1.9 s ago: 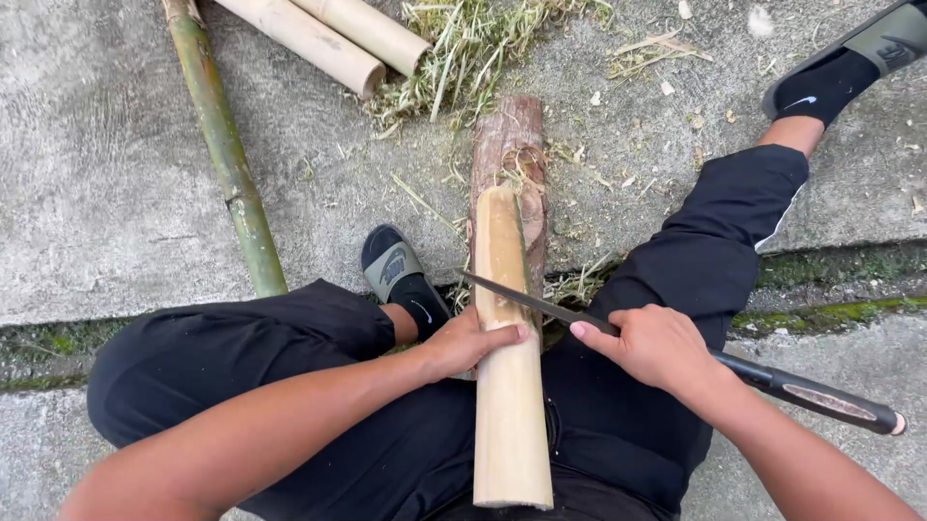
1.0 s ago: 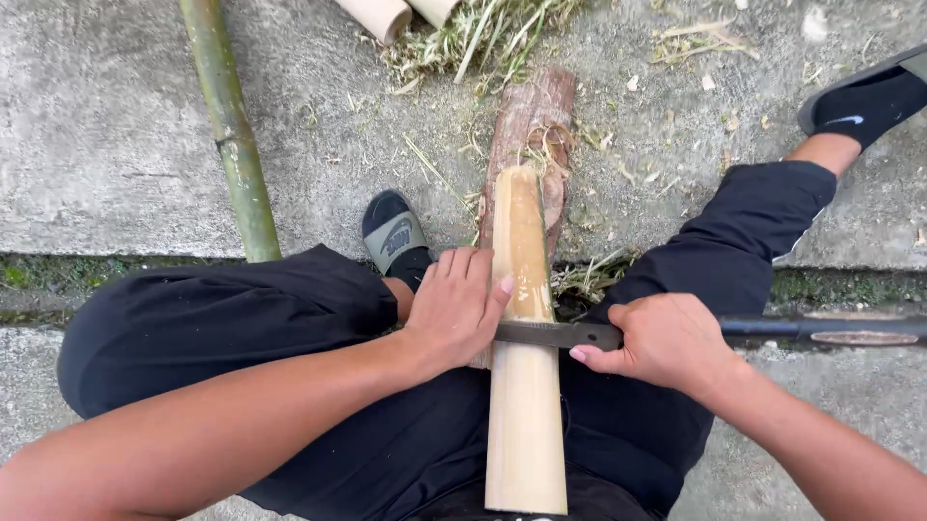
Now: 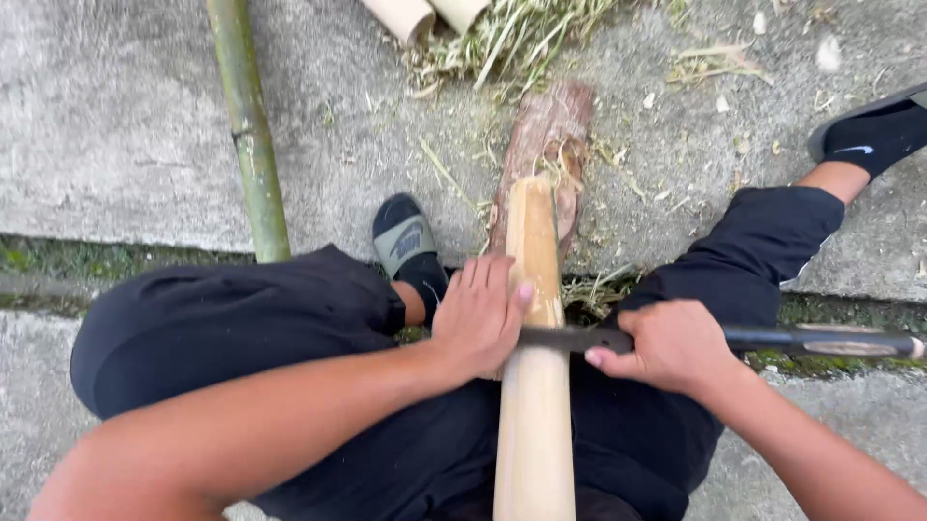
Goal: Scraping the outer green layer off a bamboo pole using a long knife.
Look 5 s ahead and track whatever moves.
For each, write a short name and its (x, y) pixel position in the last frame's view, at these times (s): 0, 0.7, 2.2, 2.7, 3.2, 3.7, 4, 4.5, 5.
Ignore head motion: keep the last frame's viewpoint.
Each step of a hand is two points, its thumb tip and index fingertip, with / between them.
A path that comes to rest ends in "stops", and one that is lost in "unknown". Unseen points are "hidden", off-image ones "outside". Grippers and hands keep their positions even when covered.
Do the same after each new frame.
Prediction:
long knife with black handle: (692, 340) (677, 330) (692, 338) (674, 308) (700, 317) (686, 313) (697, 309) (706, 319) (696, 306)

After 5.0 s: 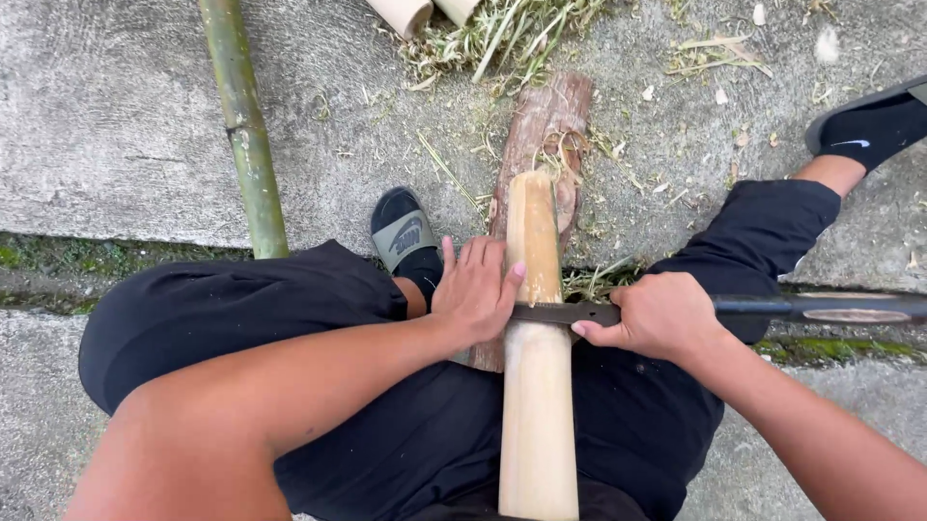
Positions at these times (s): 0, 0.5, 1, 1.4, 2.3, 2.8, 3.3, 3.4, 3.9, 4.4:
long knife with black handle: (695, 310) (685, 295) (672, 271) (669, 245) (656, 210) (637, 189) (626, 183) (629, 186) (649, 234) (689, 352)
left hand: (520, 274)/(502, 257) (514, 255)/(496, 236) (511, 232)/(494, 216) (513, 205)/(499, 194) (516, 167)/(501, 152) (509, 152)/(490, 140) (507, 148)/(489, 144) (508, 149)/(489, 145) (530, 171)/(500, 159) (504, 325)/(489, 295)
right hand: (579, 339)/(640, 325) (569, 317)/(631, 306) (565, 295)/(625, 284) (565, 267)/(623, 261) (561, 227)/(616, 226) (552, 209)/(602, 208) (550, 203)/(599, 200) (551, 202)/(603, 202) (575, 240)/(618, 248) (565, 378)/(630, 365)

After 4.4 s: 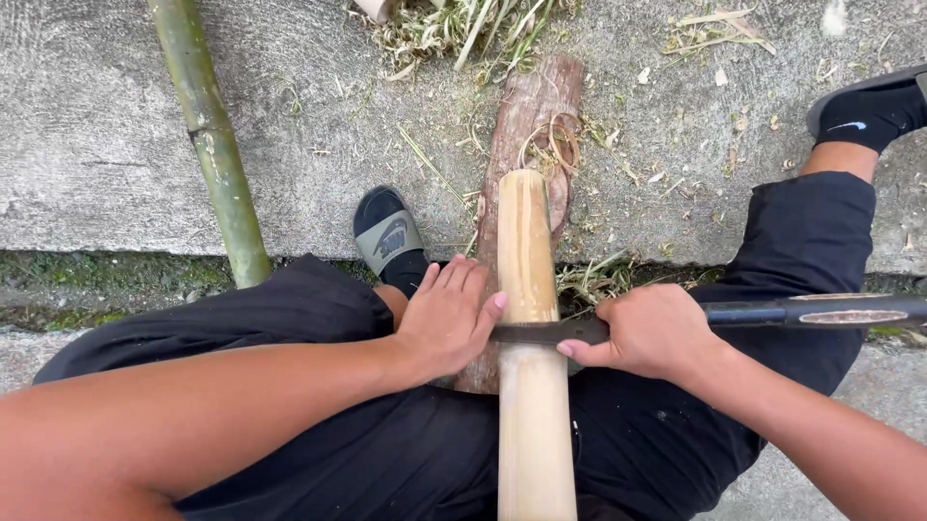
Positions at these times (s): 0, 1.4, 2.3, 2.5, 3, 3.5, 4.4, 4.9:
long knife with black handle: (688, 321) (667, 229) (652, 167) (648, 162) (639, 150) (643, 144) (679, 263) (674, 231)
left hand: (499, 298)/(482, 268) (491, 241)/(473, 229) (488, 164)/(470, 156) (488, 159)/(469, 150) (485, 141)/(467, 130) (485, 132)/(463, 123) (496, 249)/(474, 228) (493, 223)/(472, 208)
right hand: (562, 351)/(627, 336) (550, 287)/(613, 259) (539, 208)/(602, 196) (537, 206)/(598, 193) (533, 187)/(598, 174) (535, 181)/(599, 181) (548, 297)/(616, 289) (546, 269)/(610, 257)

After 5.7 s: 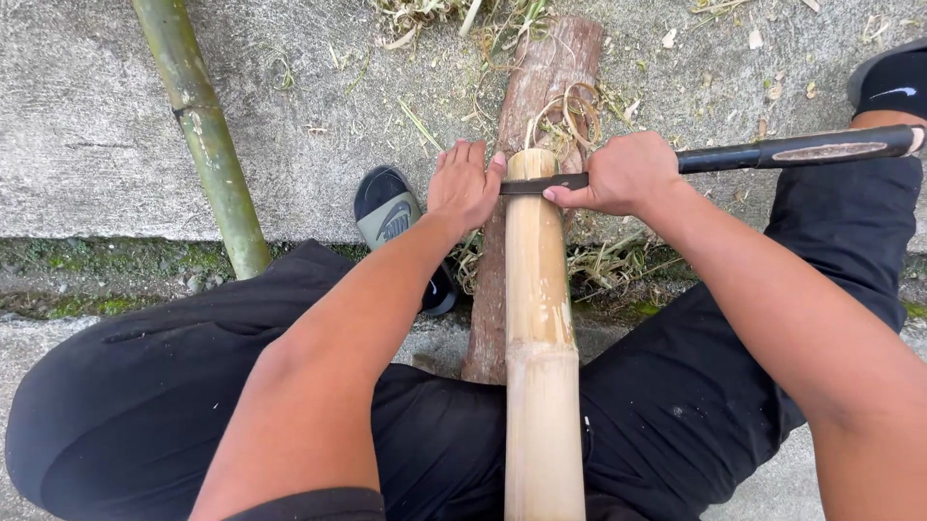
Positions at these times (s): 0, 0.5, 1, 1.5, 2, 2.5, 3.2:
long knife with black handle: (681, 165) (680, 155) (681, 137) (670, 236) (666, 188) (672, 191) (668, 164)
left hand: (498, 157)/(481, 144) (495, 149)/(480, 133) (495, 128)/(472, 118) (504, 202)/(483, 174) (503, 148)/(484, 126) (506, 138)/(482, 117) (496, 157)/(478, 138)
right hand: (547, 203)/(617, 194) (542, 194)/(617, 184) (543, 173)/(612, 168) (555, 245)/(615, 246) (551, 203)/(614, 205) (556, 194)/(623, 200) (543, 202)/(612, 196)

